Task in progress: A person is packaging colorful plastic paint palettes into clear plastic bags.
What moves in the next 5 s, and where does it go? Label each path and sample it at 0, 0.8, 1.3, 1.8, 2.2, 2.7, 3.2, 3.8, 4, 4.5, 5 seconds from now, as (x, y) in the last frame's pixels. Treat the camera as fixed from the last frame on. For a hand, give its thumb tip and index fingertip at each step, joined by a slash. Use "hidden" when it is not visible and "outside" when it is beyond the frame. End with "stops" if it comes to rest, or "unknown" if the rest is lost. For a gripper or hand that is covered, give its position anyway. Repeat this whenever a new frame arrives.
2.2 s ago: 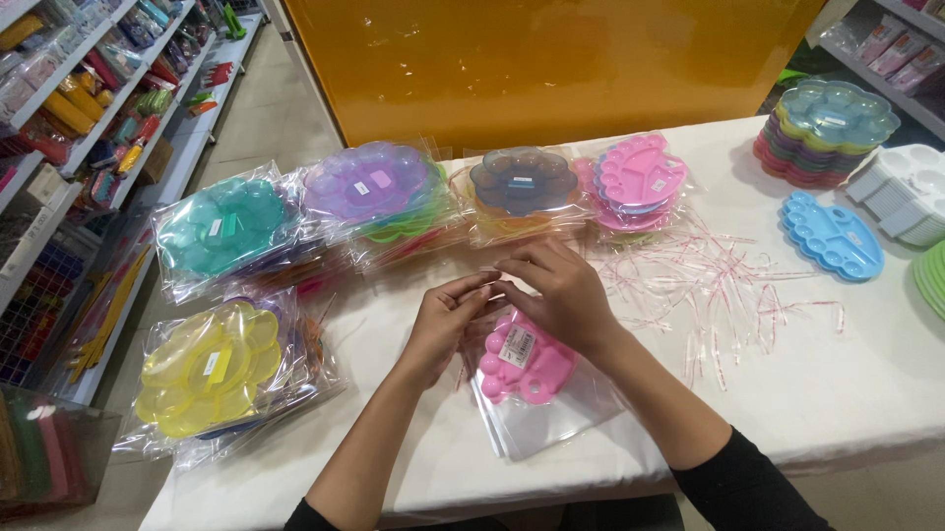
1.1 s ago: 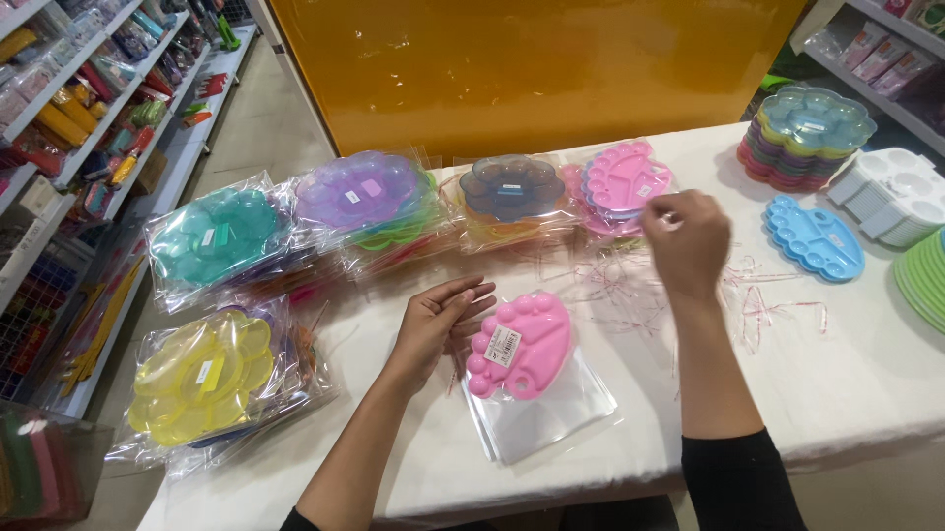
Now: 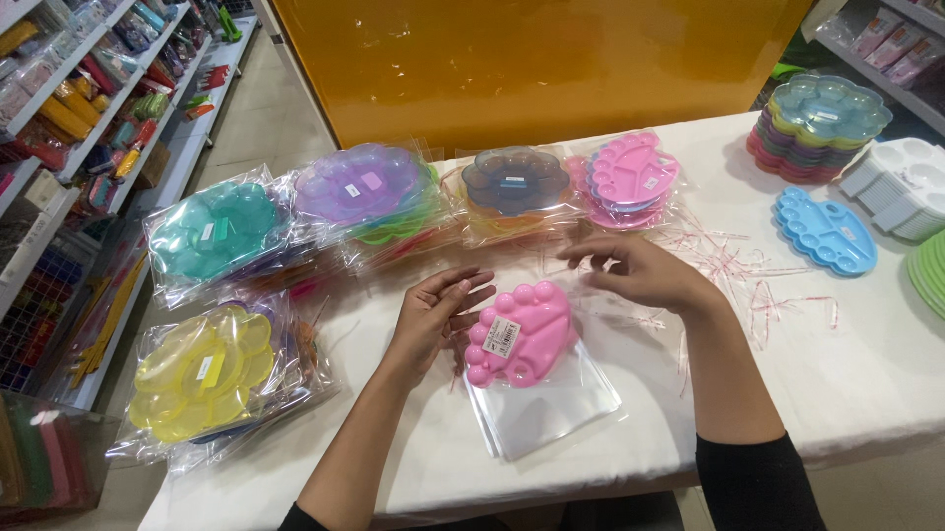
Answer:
pink paint palette: (520, 335) (524, 336) (524, 340) (523, 341) (521, 342) (522, 341) (637, 174) (630, 161) stops
clear plastic bag: (521, 338) (525, 339) (525, 343) (524, 344) (522, 345) (523, 342) (637, 176) (630, 165) stops
left hand: (467, 284)/(477, 265) (465, 305)/(470, 290) (462, 317)/(467, 303) (457, 314)/(466, 309) (478, 315)/(439, 305) (484, 318)/(442, 299) (484, 335)/(481, 318) (482, 348)/(479, 321) (479, 343)/(479, 323) (470, 319)/(478, 310) (493, 328)/(496, 274)
right hand: (587, 280)/(562, 258) (570, 290)/(557, 278) (573, 295)/(562, 293) (573, 296)/(561, 300) (571, 298)/(557, 304) (556, 299)/(551, 285) (708, 174)/(705, 169) (630, 215)/(618, 203) (629, 218)/(618, 195) (566, 290)/(556, 277) (547, 310)/(542, 311)

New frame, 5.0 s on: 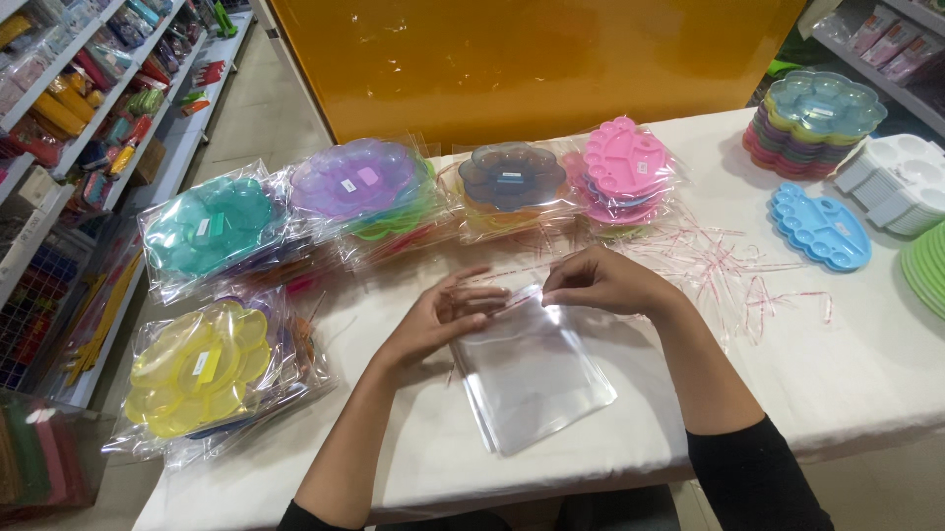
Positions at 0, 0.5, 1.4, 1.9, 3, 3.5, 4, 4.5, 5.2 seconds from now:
light blue paint palette: (821, 224) (821, 224) (827, 222) (727, 146) (538, 278) (534, 291) (532, 313) (520, 350) (523, 340)
left hand: (491, 321)/(493, 267) (494, 309)/(492, 287) (489, 307)/(493, 288) (499, 310)/(498, 288) (508, 328)/(513, 301) (514, 330)/(512, 315) (526, 333)/(528, 313) (503, 303)/(514, 287) (481, 286)/(486, 268)
right hand: (544, 303)/(540, 304) (651, 215)/(647, 206) (849, 246)/(848, 246) (805, 169)/(793, 165) (578, 243)/(568, 250) (565, 252)/(553, 256) (548, 270)/(536, 274) (523, 294)/(516, 297) (537, 273)/(528, 228)

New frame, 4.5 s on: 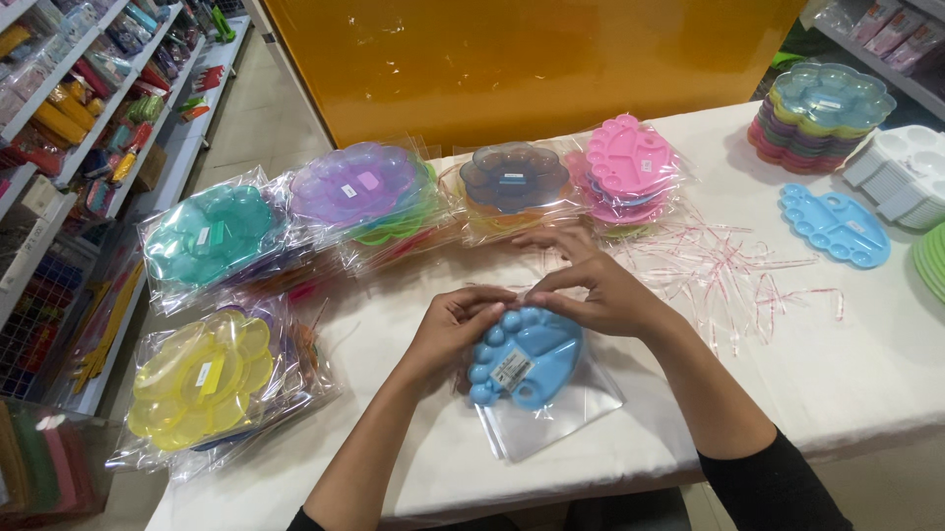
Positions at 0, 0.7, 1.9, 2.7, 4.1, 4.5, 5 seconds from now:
light blue paint palette: (526, 357) (528, 347) (531, 342) (529, 337) (531, 345) (533, 348) (590, 236)
clear plastic bag: (534, 369) (531, 352) (532, 346) (529, 341) (532, 347) (534, 350) (590, 237)
left hand: (507, 308)/(518, 291) (485, 291)/(489, 272) (480, 293)/(491, 275) (479, 293)/(483, 266) (482, 321)/(482, 308) (491, 325)/(488, 314) (479, 345)/(482, 315)
right hand: (528, 300)/(520, 303) (542, 277)/(532, 231) (672, 198)/(674, 191) (571, 285)/(561, 273) (584, 301)/(567, 306) (571, 306)/(552, 277) (660, 228)/(658, 212)

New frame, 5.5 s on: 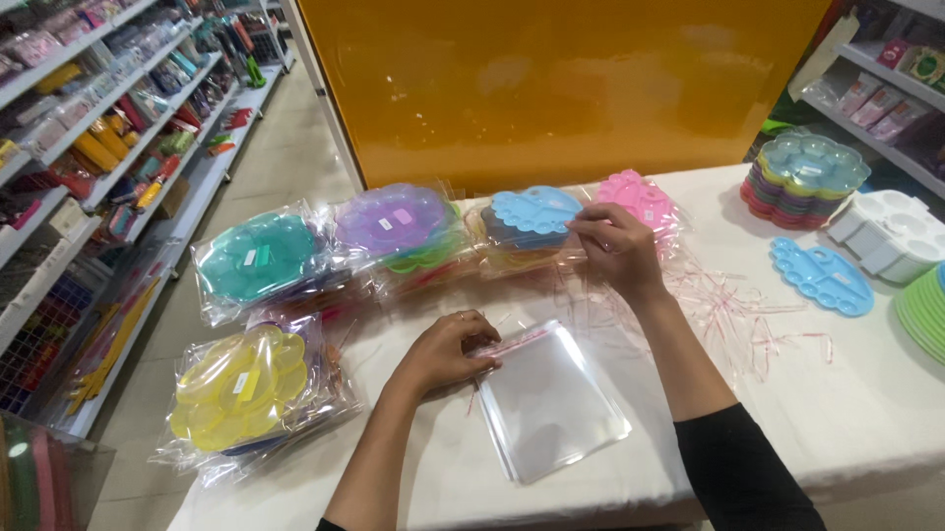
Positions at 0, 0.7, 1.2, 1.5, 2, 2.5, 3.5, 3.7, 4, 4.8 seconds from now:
light blue paint palette: (822, 276) (822, 276) (822, 276) (822, 276) (818, 272) (836, 240) (561, 284) (562, 287) (558, 294) (549, 315)
left hand: (496, 367)/(499, 343) (495, 348)/(499, 311) (508, 342)/(503, 296) (507, 343)/(507, 305) (507, 344)/(511, 320) (510, 342)/(517, 324) (522, 356)/(527, 330) (522, 358)/(529, 329) (525, 356)/(531, 323) (532, 355)/(534, 334)
right hand: (578, 227)/(569, 228) (585, 296)/(585, 290) (571, 301)/(566, 305) (752, 232)/(755, 229) (836, 313)/(838, 295) (883, 255)/(881, 252) (612, 252)/(600, 248) (611, 253)/(600, 249) (606, 260)/(594, 255) (586, 274)/(574, 271)

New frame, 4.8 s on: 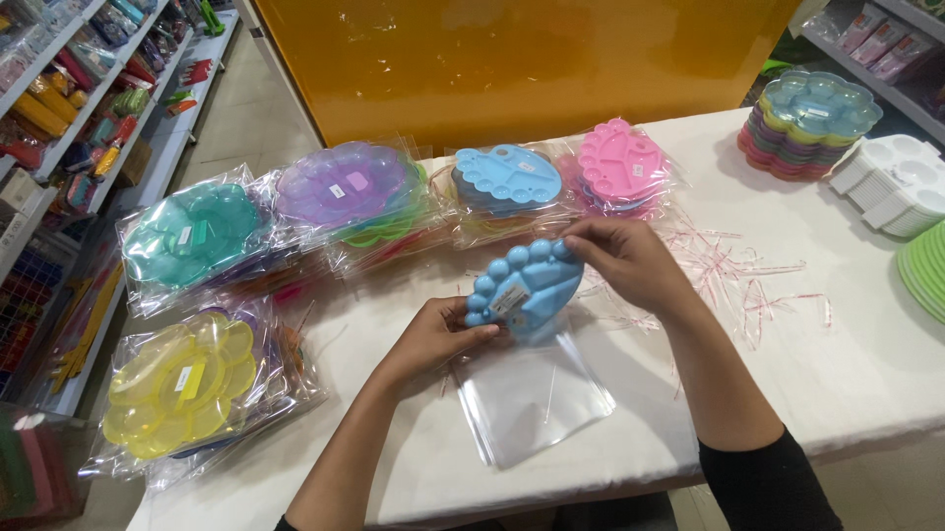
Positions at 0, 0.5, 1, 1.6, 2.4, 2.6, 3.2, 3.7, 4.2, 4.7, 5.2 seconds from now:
light blue paint palette: (527, 289) (506, 336) (517, 334) (521, 369) (523, 347) (517, 335) (515, 333) (516, 331) (517, 334) (512, 337) (511, 328)
clear plastic bag: (529, 375) (519, 363) (521, 345) (526, 371) (525, 350) (519, 337) (517, 335) (518, 334) (518, 337) (513, 340) (512, 331)
left hand: (508, 335)/(512, 310) (496, 313)/(497, 285) (469, 286)/(473, 259) (487, 307)/(492, 277) (477, 298)/(484, 272) (462, 291)/(469, 266) (461, 289)/(466, 263) (463, 292)/(466, 270) (458, 300)/(465, 293) (455, 303)/(459, 301) (464, 303)/(443, 289)
right hand: (568, 243)/(554, 240) (519, 278)/(512, 279) (541, 287)/(523, 238) (489, 289)/(485, 279) (579, 221)/(581, 218) (662, 191)/(664, 185) (562, 282)/(552, 279) (555, 284)/(544, 266) (565, 295)/(555, 283) (567, 295)/(557, 298) (553, 296)/(543, 285)

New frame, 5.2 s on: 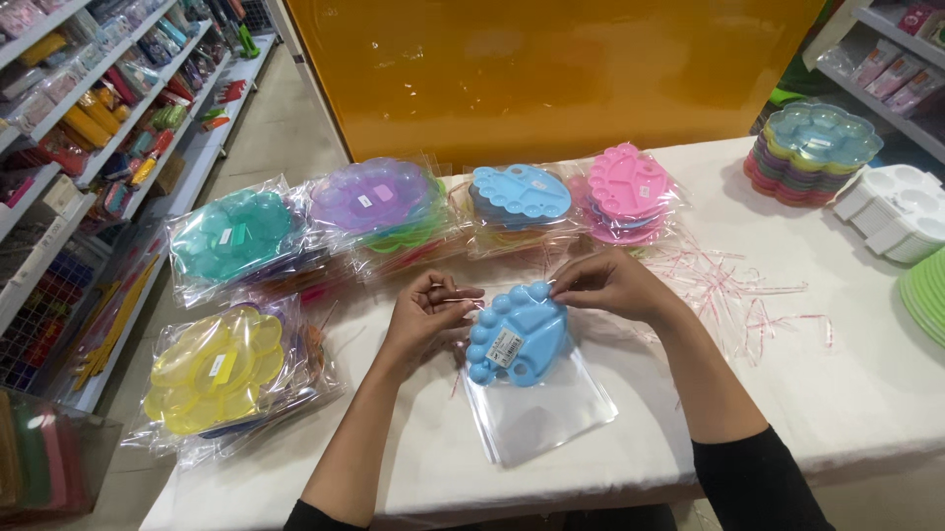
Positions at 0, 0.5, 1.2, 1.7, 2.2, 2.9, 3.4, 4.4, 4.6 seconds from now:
light blue paint palette: (518, 333) (472, 299) (406, 342) stops
clear plastic bag: (520, 336) (472, 300) (405, 344) stops
stack of clear plastic bags: (536, 392) (536, 392) (540, 392) (544, 389) (542, 387) (584, 372) (586, 360) stops
left hand: (475, 307)/(456, 293) (447, 319)/(412, 254) (413, 389)/(433, 364) (479, 393)/(477, 370) (510, 301)/(515, 292) (518, 324)/(516, 300) (533, 362)/(521, 322) (533, 332)/(532, 312) (537, 334)/(532, 316)
right hand: (559, 304)/(550, 293) (518, 293)/(513, 278) (478, 361)/(458, 354) (554, 339)/(534, 308) (558, 348)/(546, 325) (615, 334)/(583, 294) (612, 327)/(601, 273) (605, 296)/(603, 277) (609, 297)/(607, 277)

